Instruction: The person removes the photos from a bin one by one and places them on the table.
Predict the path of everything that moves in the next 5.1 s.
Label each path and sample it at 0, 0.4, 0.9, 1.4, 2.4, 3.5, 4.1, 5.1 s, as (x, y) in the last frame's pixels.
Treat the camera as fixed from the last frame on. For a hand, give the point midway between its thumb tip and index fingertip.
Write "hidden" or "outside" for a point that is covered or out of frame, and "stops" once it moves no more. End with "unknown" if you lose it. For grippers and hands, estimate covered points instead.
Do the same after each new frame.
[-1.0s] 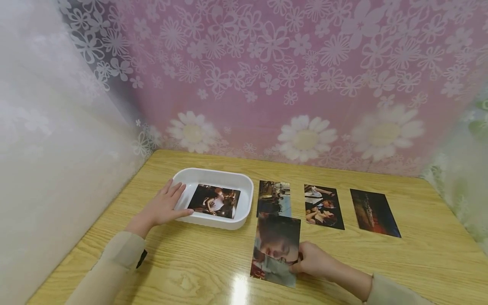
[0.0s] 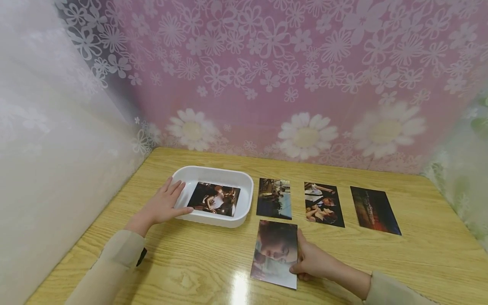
right hand: (299, 247) (297, 246) (294, 233) (263, 208) (225, 203) (229, 206) (226, 197) (232, 187)

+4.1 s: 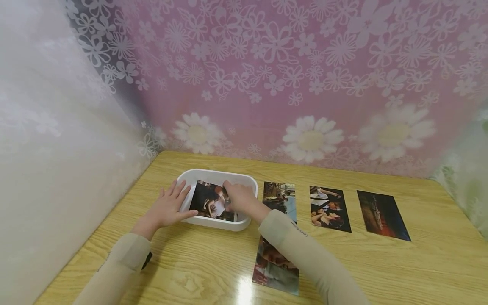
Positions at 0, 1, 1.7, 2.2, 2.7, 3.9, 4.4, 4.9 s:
dark photo of a dancing couple: (214, 202) (219, 199) (228, 192) (231, 179) (251, 174) (341, 242) (343, 257) (340, 268)
photo of a woman in a purple hat: hidden hidden hidden (228, 197) (220, 205) stops
right hand: (230, 200) (237, 191) (246, 183) (254, 176) (277, 179) (367, 258) (367, 277) (368, 290)

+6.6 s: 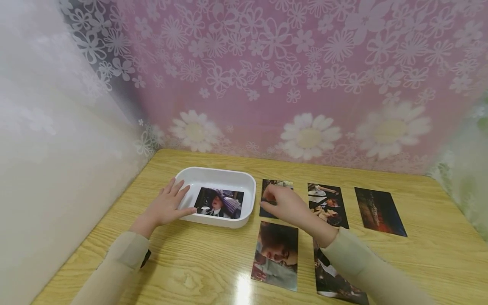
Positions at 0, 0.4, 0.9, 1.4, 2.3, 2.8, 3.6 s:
right hand: (267, 202) (242, 196) (232, 205) (233, 205) (236, 208) (235, 210) (235, 194)

